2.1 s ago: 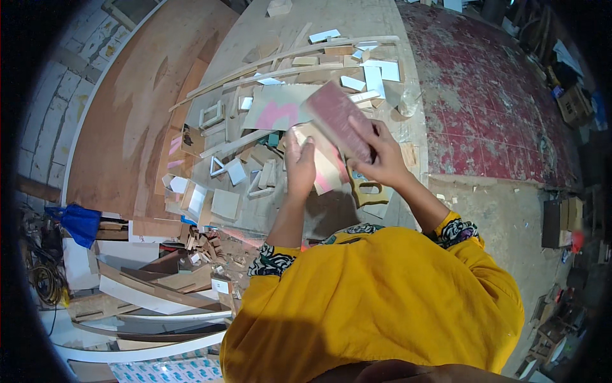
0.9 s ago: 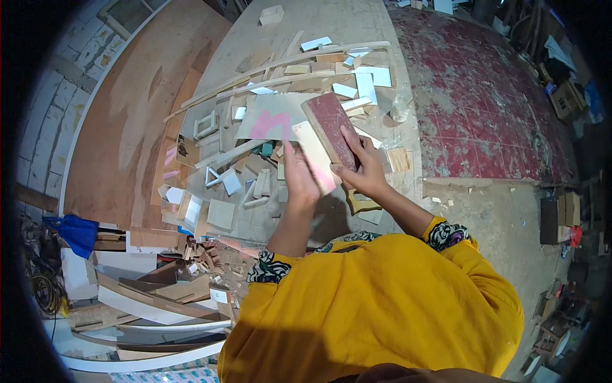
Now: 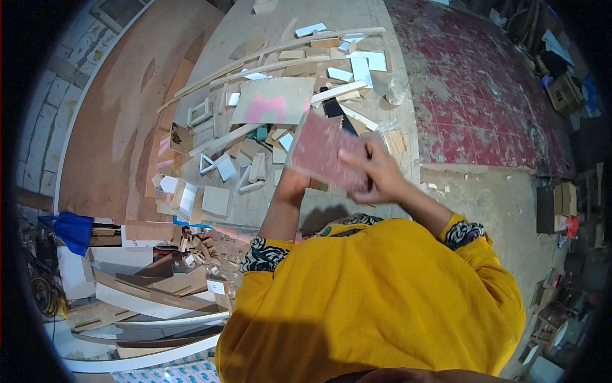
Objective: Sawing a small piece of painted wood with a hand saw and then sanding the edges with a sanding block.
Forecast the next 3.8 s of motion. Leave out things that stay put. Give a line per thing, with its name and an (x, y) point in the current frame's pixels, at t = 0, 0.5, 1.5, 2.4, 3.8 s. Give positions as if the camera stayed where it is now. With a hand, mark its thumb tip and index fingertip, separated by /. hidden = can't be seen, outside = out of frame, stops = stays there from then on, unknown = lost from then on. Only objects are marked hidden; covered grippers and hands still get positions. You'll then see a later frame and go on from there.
dark red sanding block: (330, 153) (325, 125) (329, 133) (339, 105) (311, 144)
small pink and green painted wood piece: (317, 182) (316, 166) (299, 151) (297, 142) (292, 170)
left hand: (315, 141)/(320, 130) (314, 139)/(315, 127) (288, 121)/(293, 106) (287, 121)/(292, 108) (291, 118)/(303, 103)
right hand: (355, 184)/(344, 144) (345, 170)/(334, 130) (354, 174)/(339, 135) (362, 154)/(345, 112) (345, 171)/(325, 132)

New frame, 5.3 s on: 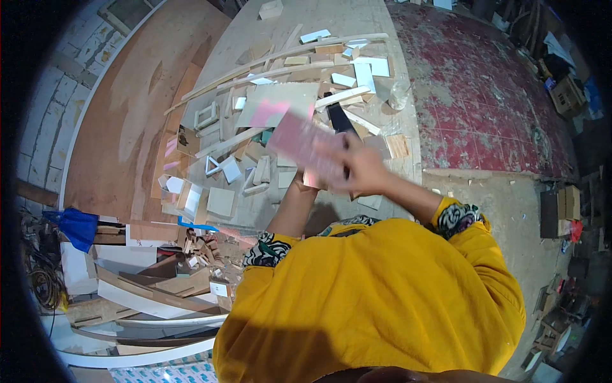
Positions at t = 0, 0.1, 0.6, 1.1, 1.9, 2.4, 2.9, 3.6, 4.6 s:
dark red sanding block: (308, 148) (308, 158) (347, 96) (336, 132) (336, 133) (336, 133) (336, 133) (336, 133) (306, 145)
small pink and green painted wood piece: (312, 178) (325, 135) (318, 162) (285, 141) (283, 140) (304, 137) (326, 186) (303, 162) (301, 190)
left hand: (314, 137)/(344, 135) (315, 137)/(342, 138) (317, 142)/(344, 141) (282, 125)/(279, 125) (273, 130)/(286, 119) (287, 129)/(302, 115) (317, 166)/(345, 171) (291, 146)/(322, 142) (309, 169)/(311, 163)
right hand: (335, 185)/(320, 146) (335, 190)/(316, 154) (351, 135)/(353, 100) (319, 147)/(320, 135) (340, 134)/(337, 136) (339, 136)/(335, 141) (337, 156)/(333, 153) (339, 157)/(342, 155) (338, 173)/(320, 134)

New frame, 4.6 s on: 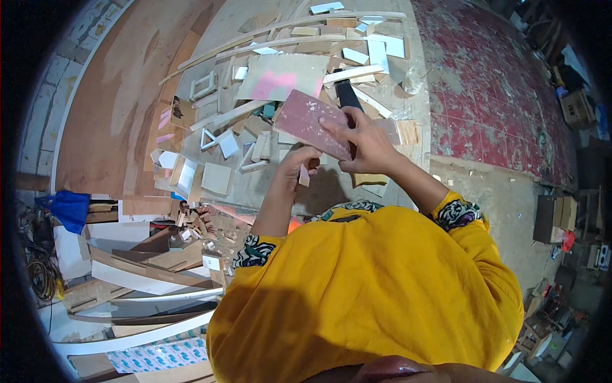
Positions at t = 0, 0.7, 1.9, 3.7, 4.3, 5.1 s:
dark red sanding block: (315, 124) (342, 91) (345, 93) (342, 96) (353, 73) (353, 73)
small pink and green painted wood piece: (305, 170) (308, 133) (319, 128) (303, 172) (322, 168) (319, 150)
left hand: (315, 149)/(317, 142) (319, 150)/(299, 122) (318, 122)/(329, 120) (311, 168)/(306, 158) (329, 169)/(325, 159) (296, 168)/(300, 166)
right hand: (346, 157)/(331, 113) (355, 130)/(346, 92) (333, 136)/(329, 124) (348, 128)/(356, 94) (323, 134)/(317, 122) (325, 130)/(325, 133)

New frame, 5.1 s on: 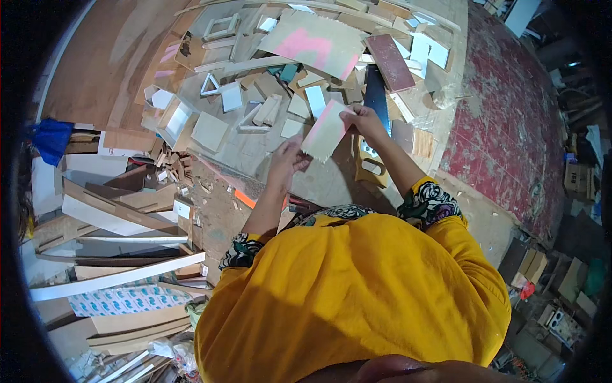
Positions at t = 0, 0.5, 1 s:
small pink and green painted wood piece: (328, 131) (276, 145) (250, 104)
large plywood sheet with pink paint marks: (314, 43) (311, 40) (334, 1)
left hand: (298, 143)/(302, 141) (263, 157)/(265, 155) (243, 122)/(244, 115)
right hand: (340, 113)/(338, 115) (342, 77)/(335, 60) (375, 24)/(367, 13)

